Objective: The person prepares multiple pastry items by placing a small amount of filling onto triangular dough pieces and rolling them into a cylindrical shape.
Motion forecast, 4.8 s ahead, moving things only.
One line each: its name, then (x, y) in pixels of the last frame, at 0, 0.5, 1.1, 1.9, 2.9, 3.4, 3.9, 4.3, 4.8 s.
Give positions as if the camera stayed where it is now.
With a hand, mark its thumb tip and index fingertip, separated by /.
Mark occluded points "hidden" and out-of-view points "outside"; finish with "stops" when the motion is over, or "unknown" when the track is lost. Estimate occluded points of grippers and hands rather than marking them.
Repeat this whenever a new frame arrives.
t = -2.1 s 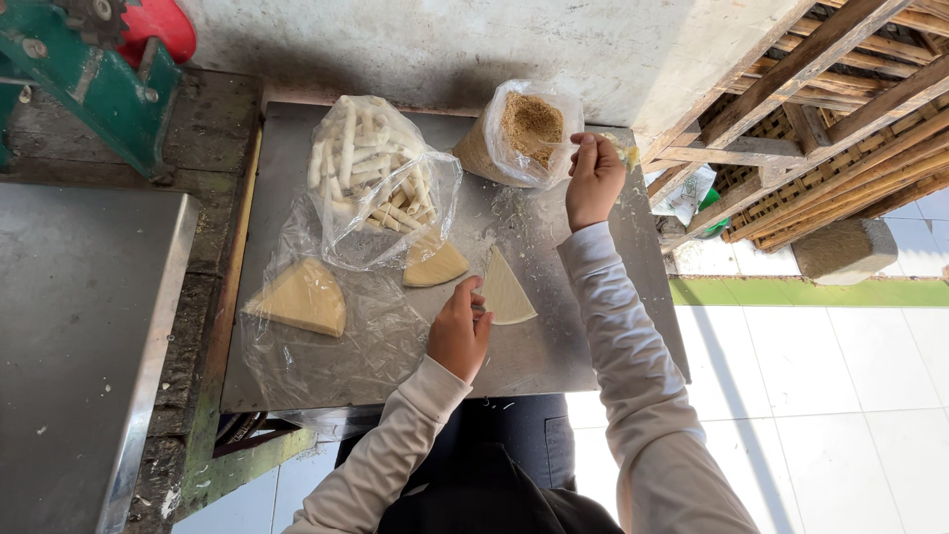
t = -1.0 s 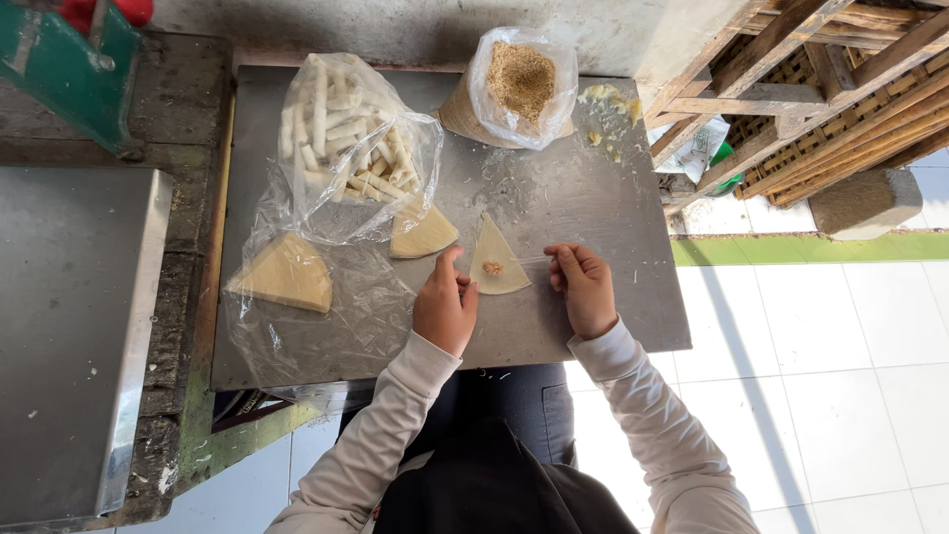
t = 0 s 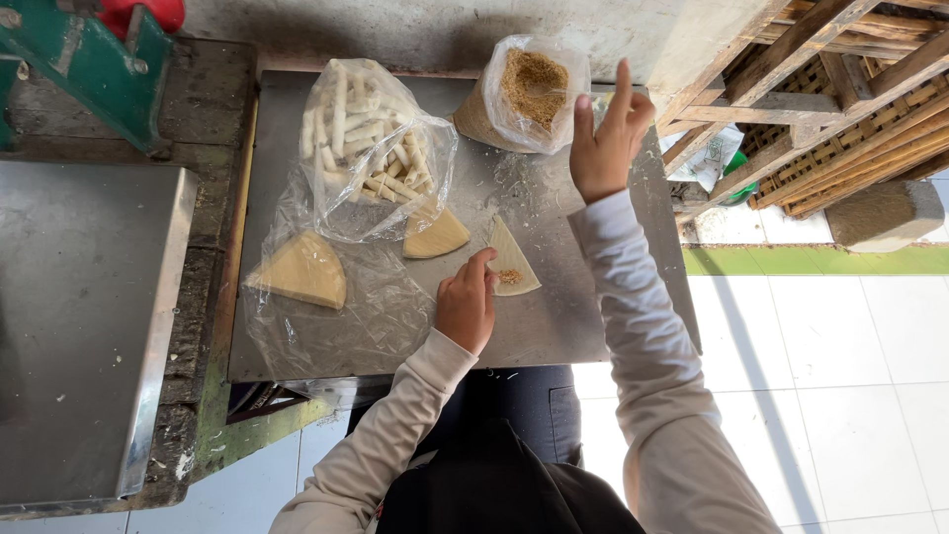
triangular pastry wrapper: (510, 263) (507, 259) (507, 260) (501, 251) (499, 250) (498, 246) (496, 244) (499, 242) (495, 231)
left hand: (494, 278)/(492, 252) (501, 281)/(504, 252) (501, 283)/(506, 253) (498, 281)/(501, 252) (497, 263)/(487, 232) (497, 263)/(489, 245) (494, 255)/(483, 230) (492, 250)/(491, 231) (489, 241)/(481, 204)
right hand: (589, 95)/(617, 68) (539, 285)/(535, 271) (548, 283)/(531, 275) (512, 278)/(514, 265) (504, 270)/(516, 257) (505, 262)/(513, 259) (505, 257)/(510, 255) (504, 250)/(509, 247) (504, 237)/(506, 229)

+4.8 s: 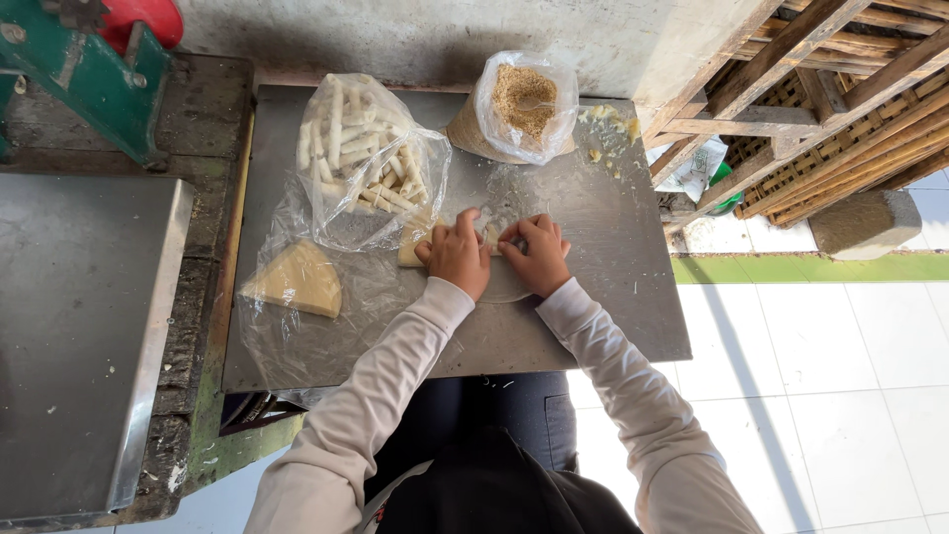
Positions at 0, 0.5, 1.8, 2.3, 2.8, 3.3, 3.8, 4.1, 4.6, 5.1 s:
clear plastic spoon: hidden hidden (534, 105) (560, 106) (530, 262) (531, 278) (526, 281) (536, 275) (533, 114) (536, 102)
left hand: (486, 251)/(478, 215) (485, 302)/(465, 255) (481, 295)/(468, 254) (481, 296)/(465, 256) (479, 291)/(461, 253) (474, 292)/(461, 255) (474, 291)/(460, 255) (474, 289)/(460, 253) (480, 285)/(463, 255) (480, 281)/(465, 251)
right hand: (501, 247)/(503, 239) (487, 190)/(492, 194) (564, 92)/(549, 100) (610, 99)/(588, 110) (570, 243)/(552, 252) (568, 269)/(554, 272) (558, 274)/(544, 278) (583, 272)/(569, 273) (575, 102)/(560, 99) (628, 141)/(598, 120)

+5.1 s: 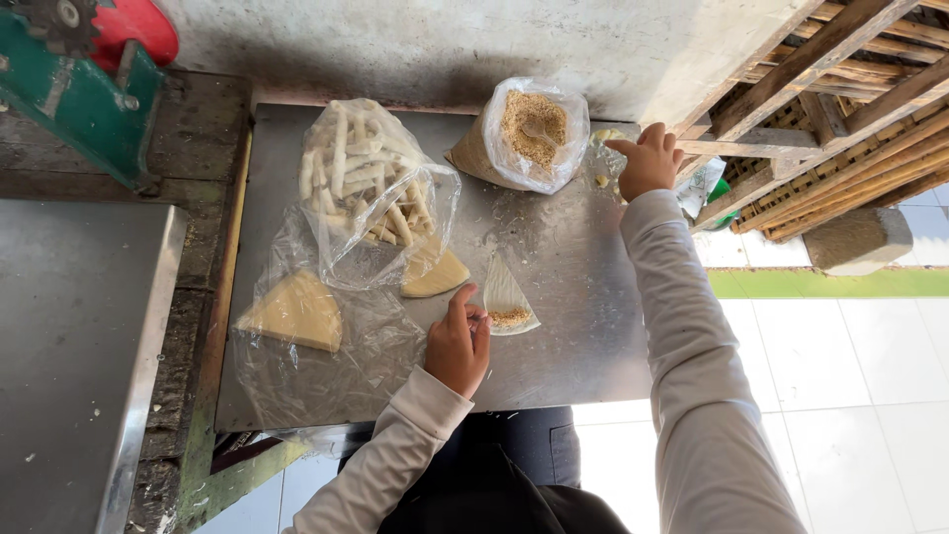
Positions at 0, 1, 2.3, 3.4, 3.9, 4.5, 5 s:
left hand: (488, 319)/(473, 287) (489, 324)/(476, 290) (502, 327)/(491, 286) (496, 329)/(507, 305) (502, 326)/(499, 300) (500, 323)/(501, 297) (499, 309)/(503, 291)
right hand: (640, 166)/(609, 144) (549, 270)/(513, 260) (537, 324)/(540, 320) (512, 343)/(504, 320) (508, 331)/(503, 318) (511, 325)/(514, 312) (506, 316)/(515, 308)

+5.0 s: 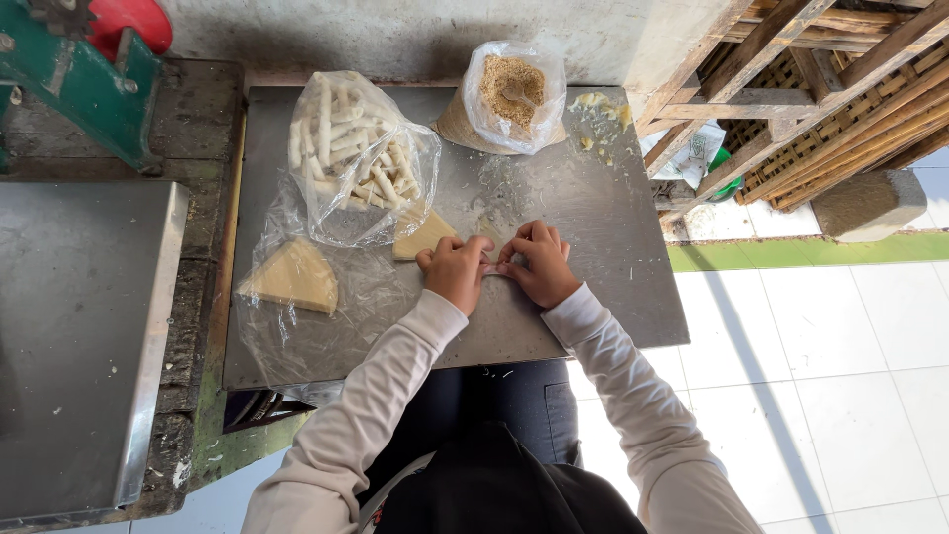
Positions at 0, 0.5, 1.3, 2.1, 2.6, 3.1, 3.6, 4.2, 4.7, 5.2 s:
triangular pastry wrapper: (492, 260) (488, 257) (487, 253) (480, 216) (482, 197) hidden hidden hidden hidden hidden
triangular pastry wrapper: hidden hidden hidden hidden hidden hidden (445, 232) (494, 258) stops
left hand: (488, 266)/(491, 247) (488, 262)/(480, 243) (482, 258)/(478, 242) (460, 194)/(454, 162) (439, 261)/(434, 236) (409, 258)/(405, 237) (441, 255)/(450, 240) (475, 281)/(485, 261) (388, 189)/(396, 178) (408, 232)/(415, 209)
right hand: (495, 272)/(504, 264) (496, 264)/(502, 257) (496, 255)/(499, 248) (476, 197)/(490, 178) (486, 199)/(487, 188) (421, 176)/(421, 161) (468, 239)/(460, 235) (630, 161)/(605, 128) (590, 126)/(569, 117) (618, 136)/(592, 122)

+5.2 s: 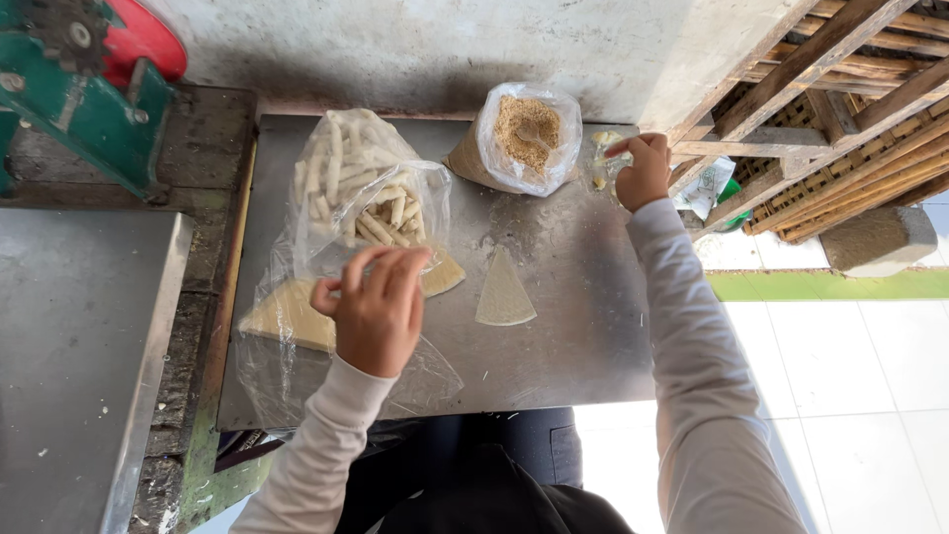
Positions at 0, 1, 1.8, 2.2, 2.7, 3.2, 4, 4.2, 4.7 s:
clear plastic spoon: hidden hidden hidden hidden hidden (544, 138) (562, 150) (541, 246) (532, 309)
left hand: (420, 278)/(427, 257) (484, 341)/(490, 328) (484, 339)/(490, 321) (483, 337)/(489, 321) (486, 328)/(474, 298) (487, 323)/(477, 292) (484, 316)/(469, 282) stops
right hand: (633, 174)/(607, 159) (616, 168)/(595, 143) (550, 271)/(505, 265) (543, 267)/(504, 257) (555, 216)/(549, 195) (562, 138)/(558, 134) (604, 156)/(590, 156) (585, 242)/(569, 244) (563, 310)/(554, 307)

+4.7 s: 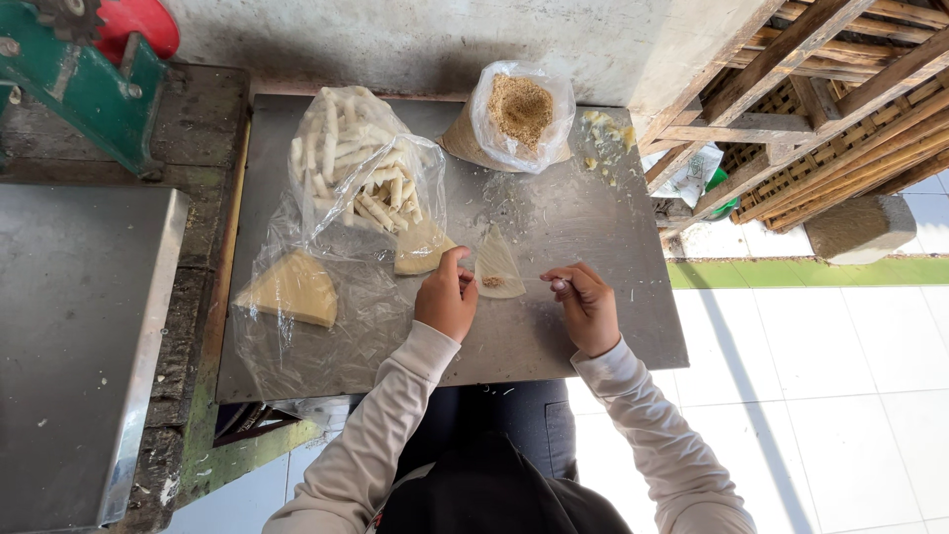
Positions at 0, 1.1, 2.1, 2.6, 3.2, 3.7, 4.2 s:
left hand: (475, 283)/(466, 254) (488, 284)/(485, 248) (482, 294)/(490, 264) (482, 271)/(480, 247) (485, 270)/(483, 254) (485, 266)/(481, 249) (485, 253)/(485, 235)
right hand: (555, 280)/(546, 277) (518, 285)/(523, 282) (498, 291)/(489, 278) (493, 273)/(502, 261) (494, 269)/(500, 265) (497, 266)/(505, 259) (497, 256)/(503, 249)

